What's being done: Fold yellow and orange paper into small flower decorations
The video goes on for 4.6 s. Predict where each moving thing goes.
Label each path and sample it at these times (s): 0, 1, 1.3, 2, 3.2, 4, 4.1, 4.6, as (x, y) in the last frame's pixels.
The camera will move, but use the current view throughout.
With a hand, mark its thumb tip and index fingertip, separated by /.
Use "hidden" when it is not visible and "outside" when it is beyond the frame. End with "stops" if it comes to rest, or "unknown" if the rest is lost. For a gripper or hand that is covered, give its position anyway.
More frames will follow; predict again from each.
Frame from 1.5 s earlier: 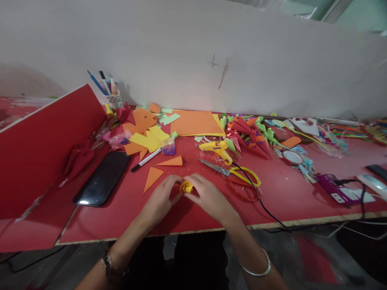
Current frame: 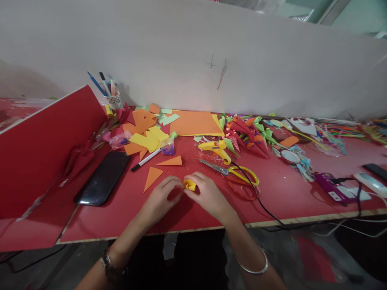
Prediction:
rolled yellow paper flower center: (190, 185) (191, 185) (190, 188) (197, 179) (189, 151) (186, 154) (186, 155) (184, 157)
left hand: (180, 191)/(184, 189) (178, 189)/(183, 190) (180, 190)/(182, 191) (177, 174)/(179, 157) (183, 164)/(183, 158) (181, 163)/(178, 145) (180, 163)/(176, 144) (179, 163)/(175, 143)
right hand: (186, 190)/(183, 182) (184, 191)/(182, 184) (184, 194)/(181, 186) (192, 181)/(188, 176) (182, 150)/(181, 145) (180, 153)/(179, 150) (181, 154)/(178, 151) (177, 158)/(177, 155)

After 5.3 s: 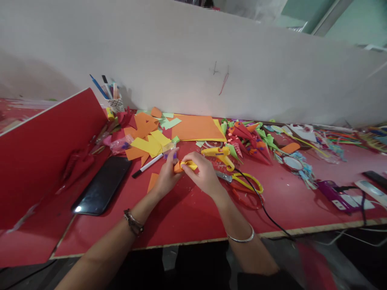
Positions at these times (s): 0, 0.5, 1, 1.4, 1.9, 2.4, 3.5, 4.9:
rolled yellow paper flower center: (190, 165) (190, 169) (191, 169) (192, 168) (193, 168) (192, 168) (187, 165) (179, 167)
left hand: (183, 169)/(180, 149) (183, 170)/(181, 150) (183, 170)/(181, 150) (183, 172)/(182, 151) (182, 172)/(183, 153) (183, 172)/(186, 169) (185, 172)/(187, 165) (184, 169)/(179, 174)

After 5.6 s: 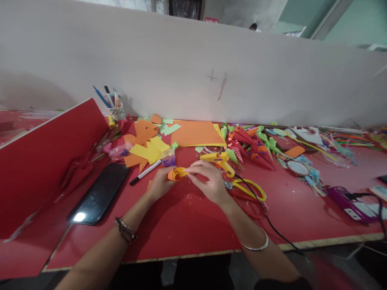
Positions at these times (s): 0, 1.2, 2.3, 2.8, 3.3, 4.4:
rolled yellow paper flower center: (180, 172) hidden (183, 176) (182, 175) (181, 177) (189, 160)
orange paper cone: (172, 175) (175, 180) (175, 176) (174, 177) (174, 179) (188, 175)
left hand: (178, 177)/(179, 179) (175, 185)/(176, 186) (182, 182)/(179, 179) (181, 184)/(181, 181) (183, 187)/(183, 183) (180, 178)/(182, 177)
right hand: (191, 175)/(183, 172) (186, 179)/(182, 181) (190, 173)/(187, 173) (189, 173)/(188, 171) (188, 175)/(185, 173) (186, 175)/(182, 171)

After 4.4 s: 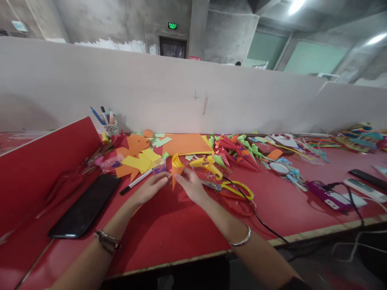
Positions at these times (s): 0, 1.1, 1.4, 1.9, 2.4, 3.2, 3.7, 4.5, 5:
rolled yellow paper flower center: (177, 162) (166, 181) (168, 180) (166, 182) (165, 178) (162, 166) (220, 137) hidden hidden
orange paper cone: (177, 176) (175, 181) (175, 180) (174, 181) (172, 178) (172, 171) (228, 145) hidden hidden
left hand: (169, 180)/(172, 181) (163, 179)/(164, 179) (164, 178)/(164, 178) (163, 180)/(163, 181) (163, 176)/(163, 179) (153, 165)/(151, 173) (154, 164)/(152, 172) (164, 172)/(160, 182) (127, 169)/(126, 173)
right hand: (174, 175)/(171, 173) (175, 186)/(173, 183) (176, 185)/(174, 183) (176, 186)/(173, 182) (176, 184)/(172, 173) (172, 179)/(168, 172) (224, 149)/(221, 147) (229, 123)/(228, 119) (221, 183)/(213, 185)

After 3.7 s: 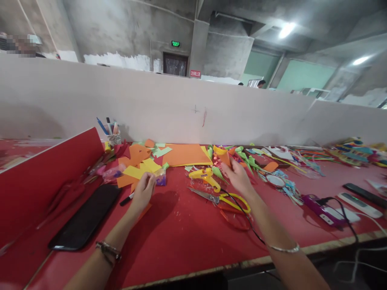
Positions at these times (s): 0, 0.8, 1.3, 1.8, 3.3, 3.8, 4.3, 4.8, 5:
left hand: (156, 176)/(154, 183) (165, 184)/(161, 193) (132, 181)/(130, 185) (145, 211)/(140, 198) (133, 222)/(134, 213) (133, 222)/(134, 215) (134, 223)/(134, 215) (134, 222)/(134, 214) (134, 222)/(135, 212)
right hand: (222, 163)/(220, 160) (227, 137)/(226, 132) (220, 196)/(212, 198) (190, 221)/(185, 222) (208, 161)/(210, 160) (207, 163)/(209, 161) unknown

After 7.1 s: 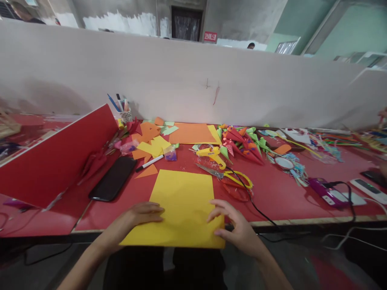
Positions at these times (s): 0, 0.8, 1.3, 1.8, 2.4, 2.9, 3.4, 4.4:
large yellow paper sheet: (180, 209) (181, 195) (181, 195) (180, 194) (193, 199) (189, 200) (186, 194) (187, 195)
left hand: (152, 225)/(164, 221) (157, 196)/(149, 190) (154, 195)/(149, 189) (153, 192)/(151, 184) (135, 187)/(133, 173) (173, 199)/(178, 197) (175, 199)/(176, 202) (167, 218)/(157, 237)
right hand: (214, 237)/(209, 204) (207, 192)/(211, 197) (207, 192)/(212, 195) (203, 193)/(205, 179) (196, 212)/(189, 206) (216, 189)/(209, 181) (202, 187)/(199, 181) (207, 184)/(210, 172)

